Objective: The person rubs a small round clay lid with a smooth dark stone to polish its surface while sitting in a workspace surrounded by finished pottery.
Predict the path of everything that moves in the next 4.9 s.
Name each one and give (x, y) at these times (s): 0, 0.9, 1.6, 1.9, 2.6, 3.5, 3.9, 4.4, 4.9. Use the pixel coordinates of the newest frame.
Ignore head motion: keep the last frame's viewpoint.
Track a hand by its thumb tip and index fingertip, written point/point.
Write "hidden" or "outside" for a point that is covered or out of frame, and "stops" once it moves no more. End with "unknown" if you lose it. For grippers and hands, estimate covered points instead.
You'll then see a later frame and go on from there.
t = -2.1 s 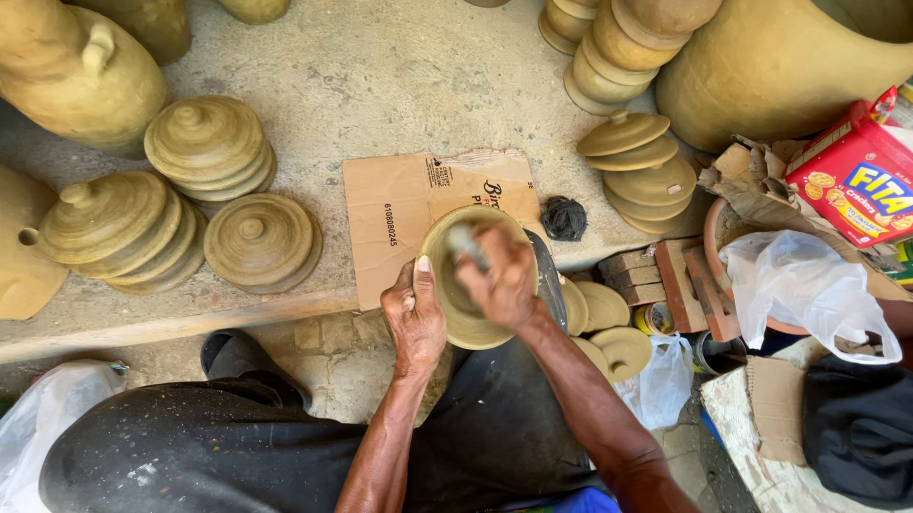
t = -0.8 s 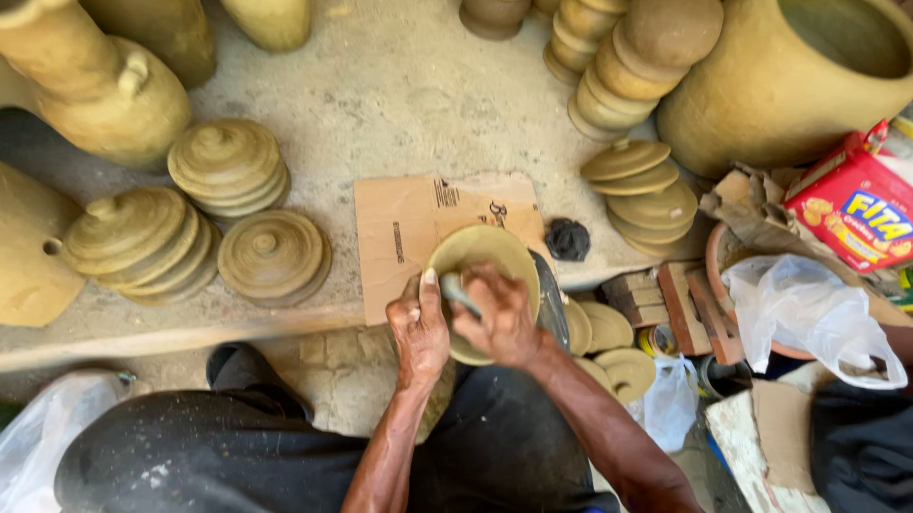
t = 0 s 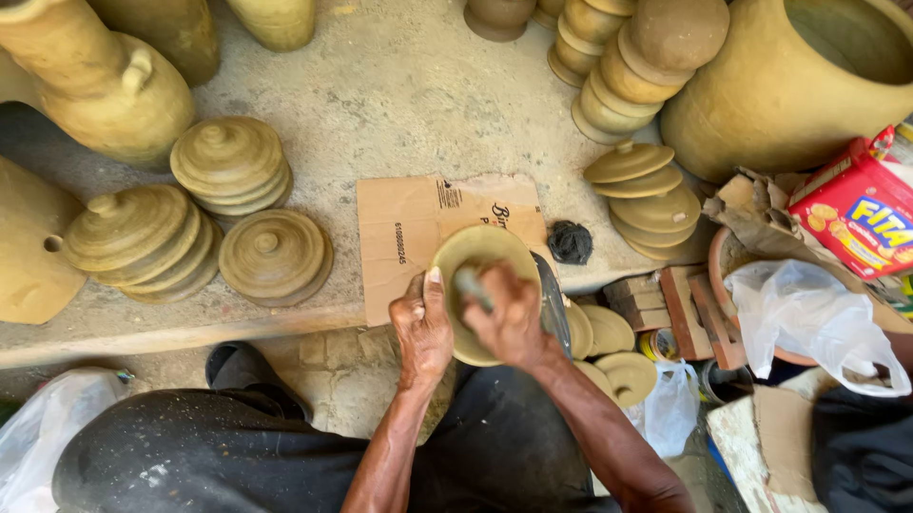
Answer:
small round clay lid: (485, 295) (487, 287) (500, 297) (495, 299) (482, 293) (481, 289) (484, 298) (492, 301) (504, 303)
smooth dark gray polishing stone: (472, 288) (487, 290) (555, 275) (535, 245) (471, 283) (471, 264) (473, 270) (500, 240) (474, 291)
left hand: (433, 273)/(449, 292) (439, 272)/(449, 283) (451, 281)/(459, 279) (469, 293)/(465, 274) (443, 286)/(452, 278) (446, 294)/(450, 297) (445, 306)/(449, 284) (459, 309)/(454, 284) (473, 312)/(470, 283)
right hand: (478, 280)/(490, 253) (487, 314)/(495, 302) (566, 264)/(559, 268) (547, 241)/(544, 242) (480, 280)/(484, 270) (470, 290)/(478, 279) (477, 267)/(481, 274) (491, 257)/(497, 246) (485, 292)/(481, 276)

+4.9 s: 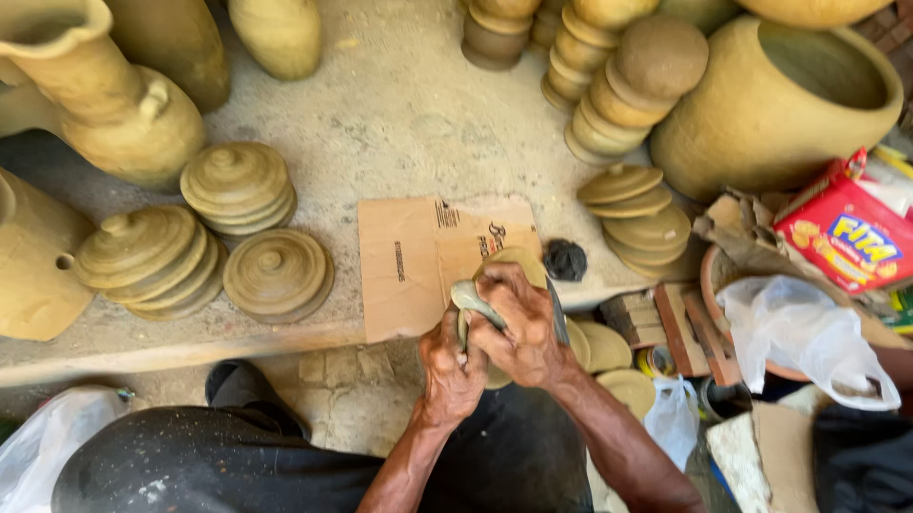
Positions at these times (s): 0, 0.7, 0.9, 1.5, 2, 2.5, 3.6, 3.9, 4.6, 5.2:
small round clay lid: (502, 313) (527, 327) (524, 321) (492, 316) (485, 314) (490, 318) (491, 311) (485, 312) stops
smooth dark gray polishing stone: (474, 302) (495, 307) (556, 247) (508, 255) (485, 265) (488, 271) (474, 279) (469, 291) (470, 277) (473, 285)
left hand: (474, 322)/(470, 296) (517, 349)/(516, 335) (496, 333)/(494, 306) (460, 318)/(457, 297) (453, 319)/(451, 303) (461, 325)/(457, 294) (458, 324)/(460, 315) (447, 308)/(451, 307) (437, 297)/(447, 307) (438, 300)/(449, 304)
right hand: (484, 304)/(480, 288) (500, 337)/(501, 310) (555, 249)/(554, 266) (502, 259)/(505, 266) (484, 279)/(491, 275) (487, 275)/(490, 276) (481, 290)/(488, 286) (475, 291)/(485, 291) (472, 289)/(473, 278) (483, 291)/(490, 292)

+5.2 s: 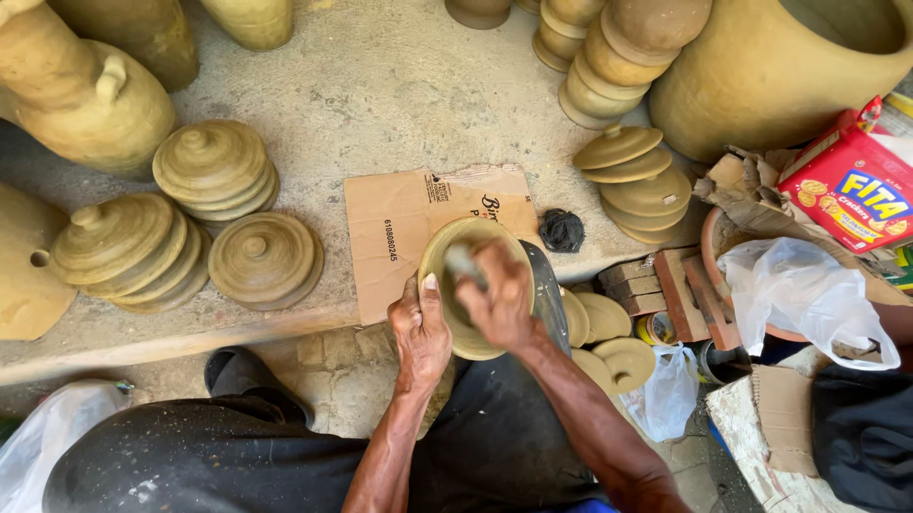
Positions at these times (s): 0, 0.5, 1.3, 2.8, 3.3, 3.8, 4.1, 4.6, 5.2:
smooth dark gray polishing stone: (464, 265) (483, 253) (478, 251) (496, 275) (494, 268) (483, 278) (496, 283) (488, 309) (566, 272)
left hand: (428, 282)/(441, 285) (430, 281)/(438, 285) (433, 279)/(441, 297) (439, 285)/(444, 272) (442, 287)/(445, 290) (440, 283)/(447, 271) (447, 283)/(450, 277) (444, 286)/(446, 268) (437, 284)/(445, 274)
right hand: (475, 271)/(482, 272) (472, 263)/(485, 258) (474, 270)/(478, 265) (495, 286)/(497, 283) (490, 286)/(497, 281) (488, 289)/(495, 293) (502, 289)/(507, 300) (494, 311)/(501, 299) (578, 264)/(579, 271)

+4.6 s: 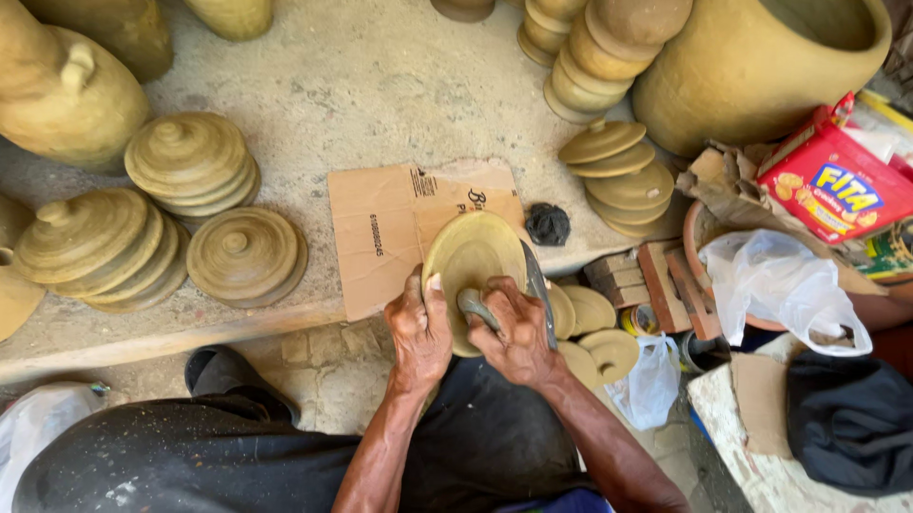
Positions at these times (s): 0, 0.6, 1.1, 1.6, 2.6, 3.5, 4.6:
small round clay lid: (475, 284) (471, 286) (468, 287) (458, 287) (457, 291) stops
smooth dark gray polishing stone: (476, 306) (553, 269) (507, 245) (478, 245) (445, 273) (464, 255) (463, 246)
left hand: (433, 283)/(435, 265) (426, 281)/(434, 272) (439, 287)/(435, 261) (424, 289)/(418, 258) (423, 304)/(422, 278) stops
right hand: (483, 308)/(489, 295) (565, 261)/(566, 267) (511, 243)/(511, 242) (483, 244)/(485, 235) (447, 276)/(454, 276) (464, 266)/(457, 270) (452, 260)/(456, 256)

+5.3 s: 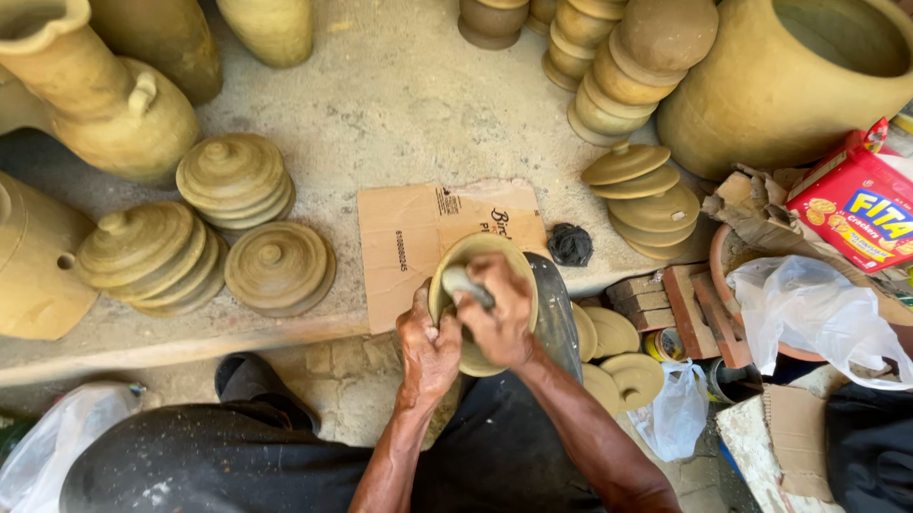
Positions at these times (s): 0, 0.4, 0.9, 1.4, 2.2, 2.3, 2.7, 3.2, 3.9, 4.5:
small round clay lid: (482, 304) (492, 310) (514, 310) (519, 317) (515, 313) (514, 317) (503, 316) (493, 307) (485, 303) (481, 294)
smooth dark gray polishing stone: (465, 286) (508, 245) (487, 308) (541, 241) (558, 253) (561, 261) (501, 265) (497, 264) (468, 293) (467, 297)
left hand: (446, 311)/(449, 295) (460, 320)/(455, 286) (493, 325)/(486, 303) (494, 337)/(493, 292) (483, 329)/(483, 287) (484, 329)/(484, 290) (474, 330)/(472, 286) (460, 316)/(455, 281) (438, 292)/(446, 283) (433, 283)/(445, 280)
right hand: (469, 279)/(476, 282) (497, 253)/(506, 261) (494, 311)/(505, 310) (530, 261)/(540, 262) (565, 235)/(569, 259) (566, 243)/(569, 262) (512, 246)/(521, 253) (495, 272)/(504, 268) (488, 295)/(487, 299) (476, 302)/(484, 300)

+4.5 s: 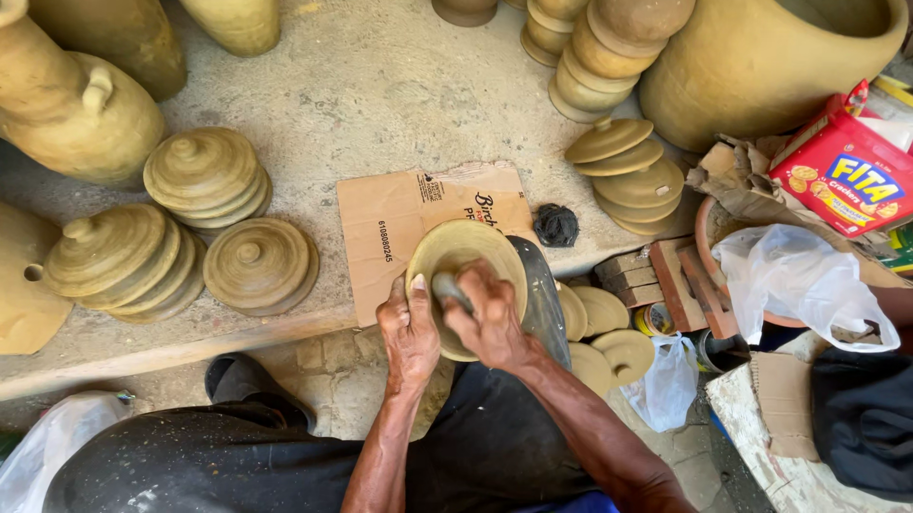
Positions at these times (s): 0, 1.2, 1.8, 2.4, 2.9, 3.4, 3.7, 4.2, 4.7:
smooth dark gray polishing stone: (451, 292) (491, 272) (508, 296) (509, 309) (497, 278) (489, 282) (484, 278) (479, 282) (463, 297)
left hand: (416, 280)/(428, 276) (438, 288)/(438, 272) (440, 293)/(439, 274) (442, 286)/(442, 289) (428, 294)/(425, 276) (434, 300)/(426, 277) stops
right hand: (461, 297)/(468, 295) (482, 284)/(500, 284) (499, 310)/(506, 302) (503, 319)/(511, 322) (492, 285)/(501, 277) (489, 288)/(499, 296) (476, 294)/(487, 285) (477, 296)/(487, 289) (475, 289)/(480, 294)

